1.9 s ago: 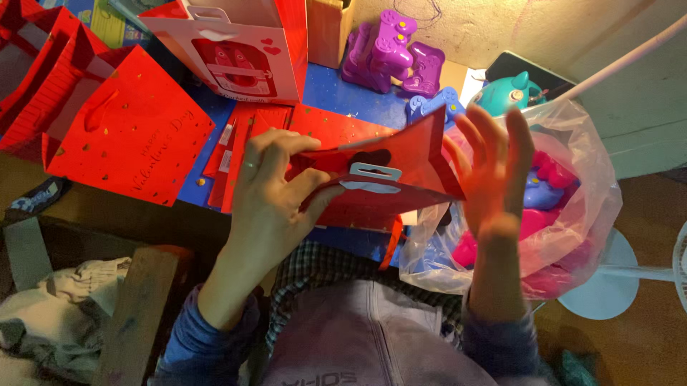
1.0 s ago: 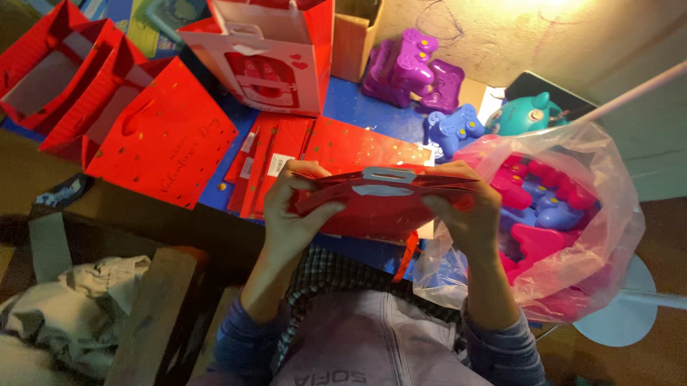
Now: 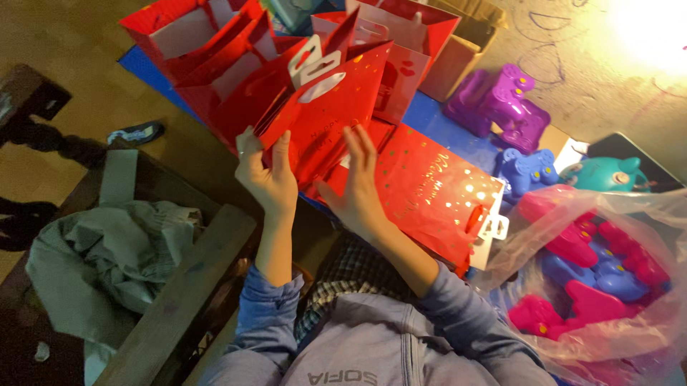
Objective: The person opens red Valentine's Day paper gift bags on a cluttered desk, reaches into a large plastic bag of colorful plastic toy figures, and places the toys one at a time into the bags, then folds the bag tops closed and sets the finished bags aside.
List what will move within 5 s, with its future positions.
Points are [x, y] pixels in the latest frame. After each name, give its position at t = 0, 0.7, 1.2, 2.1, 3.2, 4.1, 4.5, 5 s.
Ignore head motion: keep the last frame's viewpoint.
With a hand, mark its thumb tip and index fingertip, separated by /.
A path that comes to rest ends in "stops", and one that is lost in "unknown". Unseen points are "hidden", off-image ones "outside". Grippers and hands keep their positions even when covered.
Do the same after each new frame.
red Valentine's gift bag with white ribbon: [327, 118] [304, 113] [289, 104] [283, 104] stops
red Valentine's gift bag with red ribbon: [435, 193] [435, 193] [435, 193] [435, 193] [413, 185] [420, 176] [455, 181] [487, 183]
left hand: [285, 132]/[274, 135] [301, 98]/[250, 49] [275, 70]/outside [255, 13]/outside [457, 252]/[454, 204] [433, 222]/[422, 222] [449, 211]/[452, 196] [460, 223]/[475, 204]
right hand: [318, 185]/[348, 129] [299, 188]/[314, 143] [289, 176]/[304, 134] [284, 175]/[284, 150] [481, 234]/[487, 212] [453, 260]/[451, 229] [424, 243]/[427, 226] [443, 220]/[447, 201]

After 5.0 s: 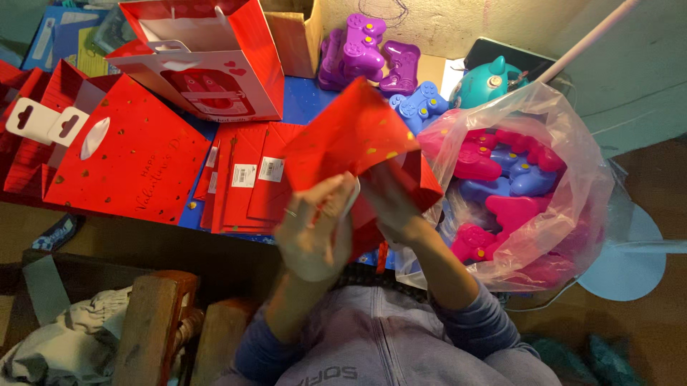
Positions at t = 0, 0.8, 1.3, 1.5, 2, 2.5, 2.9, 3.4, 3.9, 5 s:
red Valentine's gift bag with red ribbon: [354, 150] [326, 144] [337, 131] [334, 126] [329, 121] [330, 133] [341, 154] [353, 183] [312, 131] [326, 150]
left hand: [351, 197]/[348, 176] [309, 176]/[302, 139] [317, 154]/[318, 136] [313, 145]/[313, 136] [282, 114]/[285, 84] [289, 141]/[300, 99] [336, 220]/[350, 187] [410, 257]/[419, 245] [296, 196]/[308, 162] [315, 195]/[334, 174]
right hand: [360, 193]/[356, 172] [310, 195]/[316, 197] [333, 182]/[328, 184] [341, 165]/[329, 165] [314, 139]/[311, 125] [324, 190]/[316, 185] [349, 197]/[340, 190] [350, 198]/[340, 188] [383, 212]/[379, 203] [442, 162]/[471, 140]

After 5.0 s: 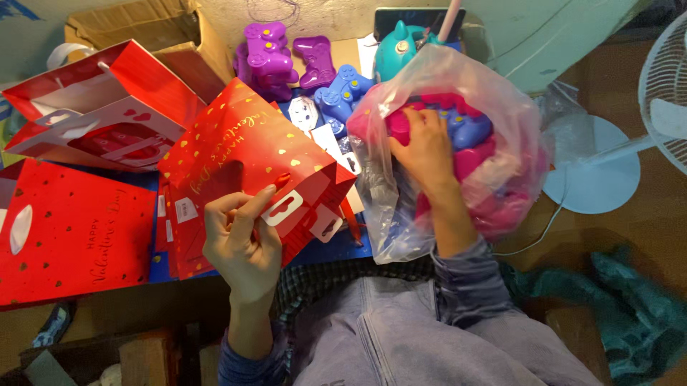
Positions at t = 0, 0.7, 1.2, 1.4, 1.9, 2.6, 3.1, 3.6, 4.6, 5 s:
red Valentine's gift bag with red ribbon: [255, 166] [260, 156] [295, 180] [278, 176] [242, 164] [206, 124] [236, 125] [240, 130] [254, 138] [238, 148]
pink toy game controller: [404, 123] [316, 178] hidden hidden hidden hidden hidden hidden hidden hidden
blue toy game controller: [467, 128] [467, 128] [467, 128] [467, 128] hidden hidden [445, 128] [452, 124] [334, 181] [344, 199]
left hand: [260, 212]/[268, 187] [223, 163]/[208, 120] [236, 194]/[233, 122] [221, 186]/[230, 125] [165, 172]/[164, 124] [205, 171]/[178, 144] [230, 183]/[210, 165] [218, 191]/[179, 163] [232, 203]/[197, 164] [231, 223]/[148, 166]
right hand: [387, 138]/[406, 108] [359, 213]/[342, 136] [300, 177]/[282, 155] [295, 175]/[280, 159] [307, 176]/[305, 169] [340, 121]/[326, 111] [462, 159]/[461, 147] [472, 141]/[470, 119] [364, 181]/[330, 162] [373, 191]/[337, 174]

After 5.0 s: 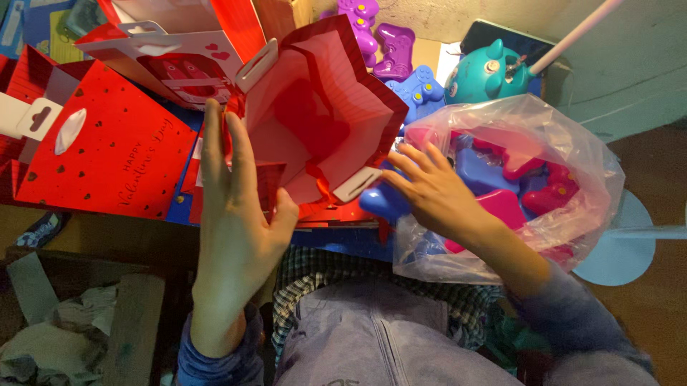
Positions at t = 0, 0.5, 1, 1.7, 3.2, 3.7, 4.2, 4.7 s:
red Valentine's gift bag with red ribbon: [317, 118] [317, 135] [312, 140] [304, 128] [274, 110] [255, 146] [257, 154] [258, 158]
blue toy game controller: [386, 198] [351, 174] [310, 155] hidden hidden hidden hidden hidden
left hand: [282, 190]/[228, 108] [323, 209]/[228, 170] [284, 211]/[297, 164] [253, 190]/[225, 135] [235, 142]/[216, 145] [214, 193]/[201, 198] [210, 200]/[201, 193] [224, 198]/[206, 181]
right hand: [411, 199]/[382, 171] [364, 217]/[348, 130] [299, 164]/[294, 116] [276, 153]/[272, 137] [345, 102]/[343, 79] [332, 150]/[337, 124] [332, 153]/[336, 150] [327, 164]/[319, 149]

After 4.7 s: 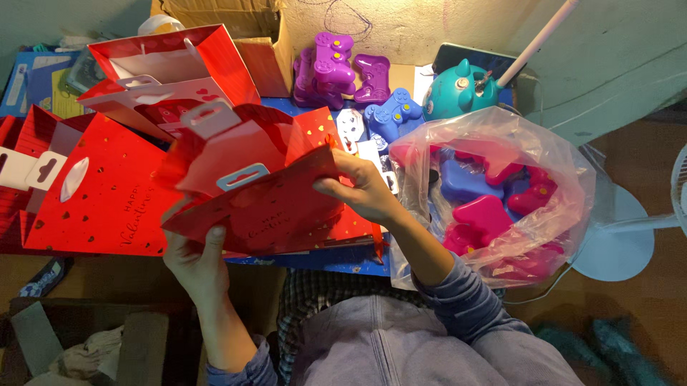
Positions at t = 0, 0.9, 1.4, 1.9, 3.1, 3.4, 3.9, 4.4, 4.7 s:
red Valentine's gift bag with red ribbon: [252, 188] [263, 207] [259, 218] [272, 214] [279, 213] [274, 210] [291, 201] [153, 197] [146, 195]
left hand: [222, 229]/[204, 215] [220, 235]/[198, 208] [216, 239]/[199, 217] [217, 238]/[197, 213] [239, 223]/[222, 210] [239, 237]/[217, 211] [274, 219]/[265, 208] [156, 228]/[149, 235] [146, 217]/[144, 218]
right hand: [318, 187]/[309, 173] [323, 221]/[321, 201] [319, 210]/[332, 194] [322, 211]/[334, 178] [325, 199]/[320, 173] [324, 195]/[315, 179] [337, 173]/[328, 159] [242, 241]/[228, 191] [218, 265]/[190, 221]

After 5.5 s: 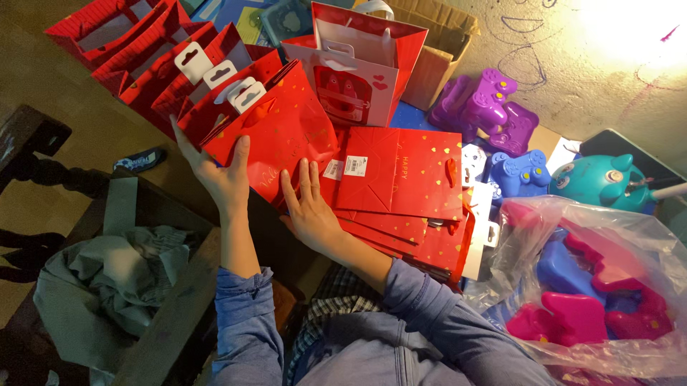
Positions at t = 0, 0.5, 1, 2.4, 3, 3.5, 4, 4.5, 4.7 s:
flat red gift bag with barcode: [399, 172] [399, 172] [412, 170] [416, 207] [405, 210] [406, 211] [404, 205] [398, 198] [396, 198]
left hand: [247, 137]/[219, 116] [259, 152]/[215, 137] [393, 205]/[393, 168] [391, 246]/[395, 226] [435, 263]/[428, 219] [436, 265]/[434, 221] [421, 273]/[429, 225] [412, 254]/[418, 216] [412, 239]/[409, 215]
right hand: [282, 219]/[286, 172] [294, 227]/[296, 175] [309, 212]/[311, 182] [414, 252]/[457, 217] [425, 259]/[480, 222] [424, 259]/[455, 226] [430, 257]/[455, 226] [417, 270]/[436, 232] [429, 263]/[438, 243]

